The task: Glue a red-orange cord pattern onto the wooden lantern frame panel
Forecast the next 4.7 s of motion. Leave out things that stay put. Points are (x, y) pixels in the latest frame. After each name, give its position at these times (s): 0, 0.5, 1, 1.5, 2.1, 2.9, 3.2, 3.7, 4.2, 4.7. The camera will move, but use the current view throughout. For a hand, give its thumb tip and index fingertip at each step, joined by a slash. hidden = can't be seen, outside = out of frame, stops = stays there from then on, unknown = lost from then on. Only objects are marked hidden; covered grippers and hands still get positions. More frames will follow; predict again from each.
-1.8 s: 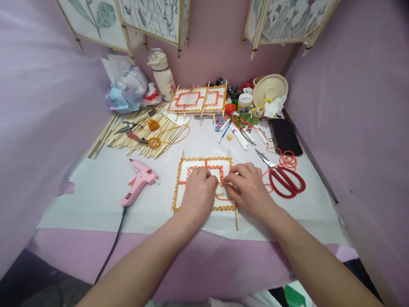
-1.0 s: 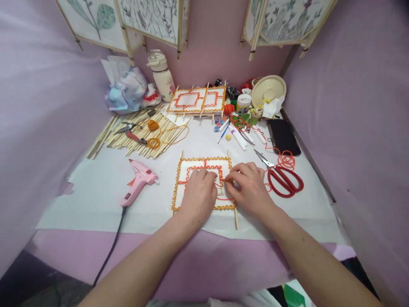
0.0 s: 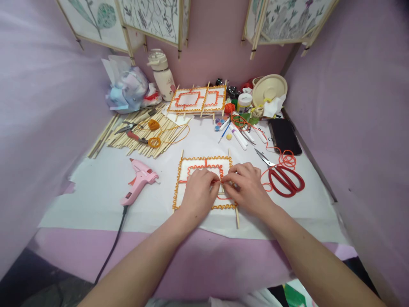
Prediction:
red-orange cord: (222, 182) (222, 182) (223, 182) (223, 182) (226, 192) (246, 179) (247, 178) (226, 185) stops
right hand: (225, 182)/(223, 184) (226, 180)/(226, 184) (229, 181)/(228, 183) (230, 183)/(228, 184) (232, 193)/(233, 197) (263, 175)/(263, 179) (270, 172)/(268, 171) (234, 186)/(229, 186) (229, 181)/(230, 185) (231, 181)/(231, 184)

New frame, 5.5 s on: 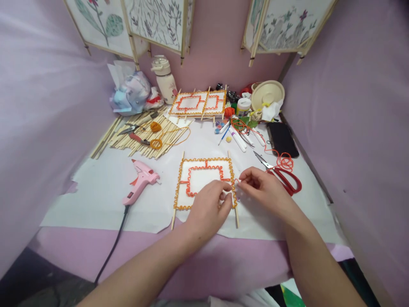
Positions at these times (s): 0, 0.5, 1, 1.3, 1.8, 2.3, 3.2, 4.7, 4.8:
red-orange cord: (231, 188) (229, 192) (224, 191) (222, 190) (223, 186) (224, 186) (223, 186) (225, 195) (225, 196)
left hand: (227, 193)/(231, 191) (227, 191)/(225, 191) (213, 188)/(218, 188) (212, 187)/(215, 189) (219, 189)/(224, 181) (220, 186)/(221, 187) (219, 186)/(219, 190) (216, 184)/(219, 188) (216, 183)/(219, 186)
right hand: (240, 183)/(240, 183) (229, 204)/(240, 201) (229, 187)/(227, 187) (226, 187)/(226, 189) (226, 186)/(226, 187) (231, 186)/(227, 187) (227, 187)/(226, 190) (233, 195)/(232, 196) (232, 197)/(233, 199)

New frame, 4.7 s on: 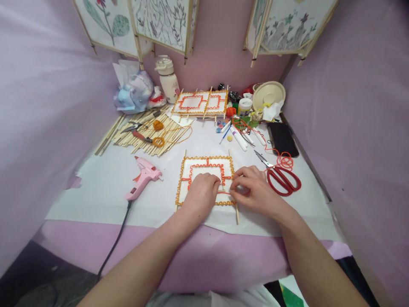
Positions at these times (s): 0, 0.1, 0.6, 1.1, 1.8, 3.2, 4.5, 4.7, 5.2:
pink hot glue gun: (146, 175) (146, 175) (146, 175) (146, 175) (159, 183) (208, 200) (210, 199) stops
red-orange cord: (226, 192) (225, 193) (229, 179) stops
left hand: (217, 181)/(220, 186) (217, 180)/(220, 183) (177, 171)/(178, 164) (155, 190)/(134, 178) (160, 189)/(169, 189) (210, 208)/(208, 227) (208, 208)/(204, 229) stops
right hand: (233, 191)/(233, 193) (232, 194)/(233, 196) (239, 177)/(239, 181) stops

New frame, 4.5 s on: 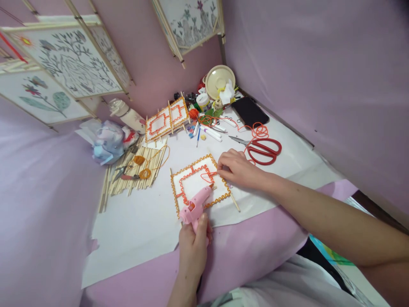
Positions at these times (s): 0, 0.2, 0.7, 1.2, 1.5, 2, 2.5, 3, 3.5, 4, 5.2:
pink hot glue gun: (196, 207) (196, 207) (196, 207) (196, 210) (197, 210) (197, 211) (178, 228) (133, 228) (129, 229) stops
red-orange cord: (213, 174) (213, 174) (213, 174) (213, 174) (213, 174) (213, 175) (213, 175) (213, 186) (219, 179) (221, 175) (228, 173)
left hand: (204, 213)/(211, 233) (204, 213)/(211, 233) (204, 215)/(210, 236) (205, 217)/(211, 238) (204, 217)/(211, 240) (205, 218)/(210, 242) (186, 232)/(184, 232) (147, 226)/(139, 236) (166, 209)/(163, 201) (203, 189)/(211, 186) (206, 188)/(213, 185)
right hand: (219, 170)/(221, 173) (219, 170)/(221, 173) (219, 170)/(221, 173) (220, 170)/(221, 174) (219, 171)/(221, 174) (220, 171)/(221, 174) (219, 171)/(222, 174) (221, 185)/(224, 187) (230, 173)/(231, 176) (233, 168)/(234, 170) (241, 162)/(245, 165)

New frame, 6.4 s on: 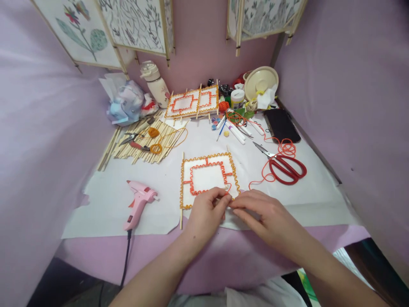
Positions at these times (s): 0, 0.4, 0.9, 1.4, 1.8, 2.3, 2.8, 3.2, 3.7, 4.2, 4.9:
red-orange cord: (230, 195) (228, 193) (225, 187) (226, 185) (227, 184) (226, 184) (226, 185) (226, 186) (225, 187) (226, 196) (227, 196)
left hand: (231, 196)/(232, 203) (225, 195)/(227, 197) (217, 190)/(218, 180) (225, 184)/(223, 186) (223, 183)/(222, 185) (223, 184)/(222, 185) (222, 183)/(222, 185) (219, 184)/(220, 187) (218, 183)/(218, 189) (218, 183)/(218, 185) (216, 181)/(218, 185)
right hand: (237, 207)/(231, 211) (234, 185)/(229, 187) (231, 185)/(230, 187) (232, 184)/(231, 187) (233, 185)/(229, 186) (231, 185)/(231, 187) (231, 184)/(232, 188) (231, 185)/(231, 189) (231, 186)/(230, 189) (233, 195)/(235, 198) (233, 194)/(235, 198)

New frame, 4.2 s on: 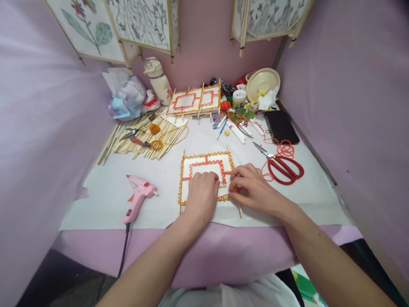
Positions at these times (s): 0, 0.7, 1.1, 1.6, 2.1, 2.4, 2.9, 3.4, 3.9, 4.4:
red-orange cord: (224, 194) (225, 193) (230, 187) (242, 177) (226, 186) (228, 185) (227, 185) (228, 185) (229, 184) (225, 186)
left hand: (217, 180)/(217, 183) (215, 179)/(217, 182) (211, 177)/(216, 177) (218, 184)/(222, 183) stops
right hand: (231, 193)/(233, 195) (231, 192)/(233, 196) (246, 172)/(245, 177) (260, 164)/(259, 164) (230, 188)/(232, 190) (232, 183)/(233, 188) (233, 183)/(235, 186) (235, 181)/(236, 184) (239, 181)/(235, 179) (233, 188)/(229, 189)

